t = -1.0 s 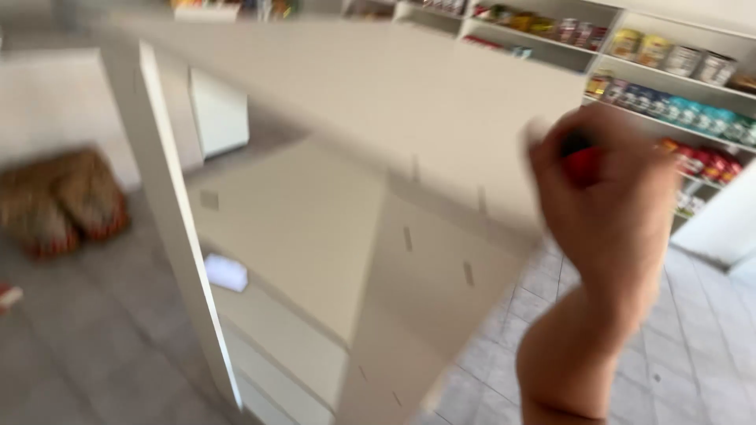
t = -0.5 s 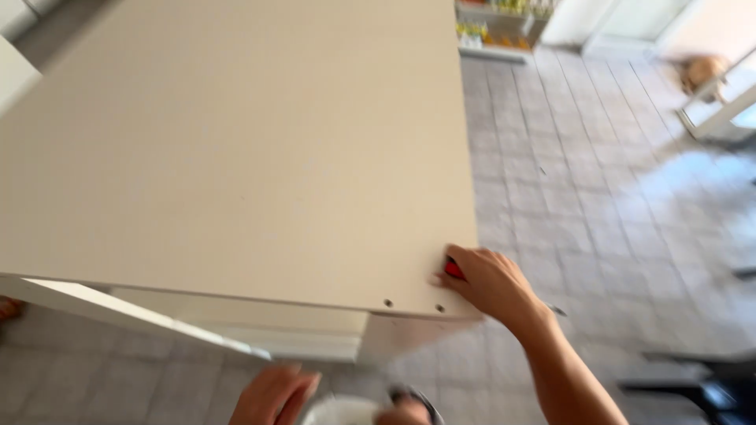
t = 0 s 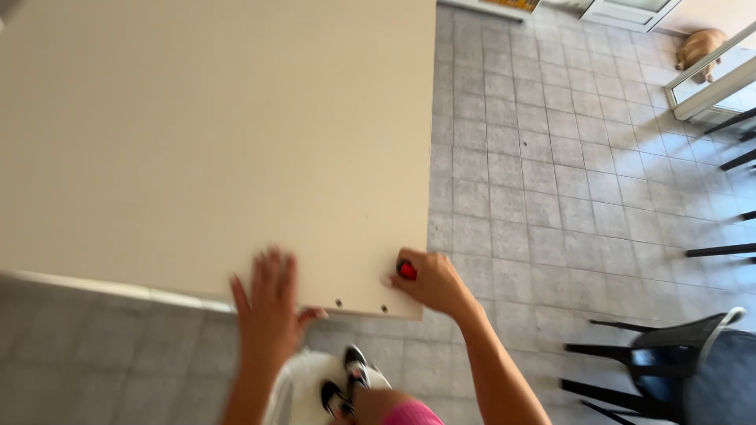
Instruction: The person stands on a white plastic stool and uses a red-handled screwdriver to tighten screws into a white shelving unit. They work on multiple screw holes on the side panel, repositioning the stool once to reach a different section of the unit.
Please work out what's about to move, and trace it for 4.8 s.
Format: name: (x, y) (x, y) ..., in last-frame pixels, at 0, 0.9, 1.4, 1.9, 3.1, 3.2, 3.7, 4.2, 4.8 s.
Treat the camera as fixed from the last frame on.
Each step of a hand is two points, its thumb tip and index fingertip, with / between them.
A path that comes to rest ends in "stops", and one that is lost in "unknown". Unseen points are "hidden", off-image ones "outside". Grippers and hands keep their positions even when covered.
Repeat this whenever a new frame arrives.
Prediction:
red and black screwdriver: (406, 270) (426, 355) (334, 301) (342, 299) hidden hidden hidden hidden hidden
left hand: (325, 306)/(290, 257) outside (294, 299)/(308, 288) (329, 318)/(355, 312) (341, 302)/(330, 303) (336, 301)/(328, 306) (337, 314)/(342, 287) (364, 289)/(343, 299) (332, 284)/(335, 285)
right hand: (388, 280)/(411, 278) (439, 348)/(424, 347) (330, 310)/(339, 290) (355, 311)/(340, 302) (370, 319)/(371, 328) (370, 317)/(373, 327) (373, 303)/(372, 300) (381, 298)/(381, 304) (370, 293)/(375, 307)

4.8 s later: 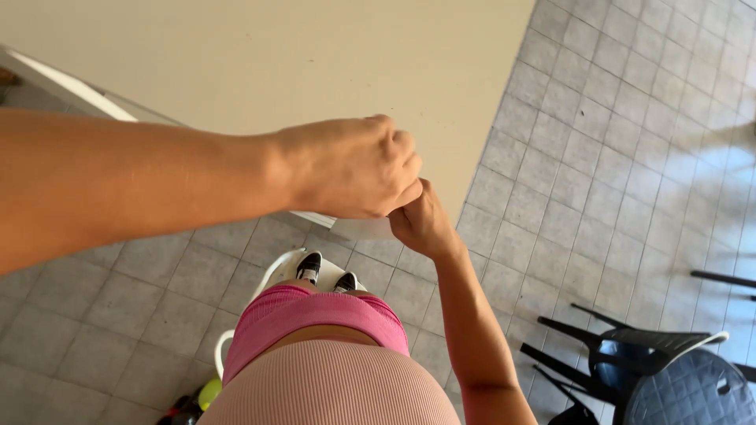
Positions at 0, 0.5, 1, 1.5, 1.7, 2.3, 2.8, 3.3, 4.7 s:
left hand: (376, 169)/(378, 171) (371, 181)/(378, 176) (389, 171)/(374, 177) (383, 157)/(360, 176) (373, 187)/(388, 182) (364, 166)/(377, 167) (416, 201)/(388, 164) (368, 163)/(381, 166) (392, 183)/(381, 170)
right hand: (401, 198)/(403, 214) (391, 198)/(391, 197) (382, 195)/(384, 210) (401, 207)/(402, 210) (398, 213)/(398, 208) (396, 206)/(394, 209) (405, 206)/(418, 214) (393, 197)/(395, 204) (394, 193)/(390, 193)

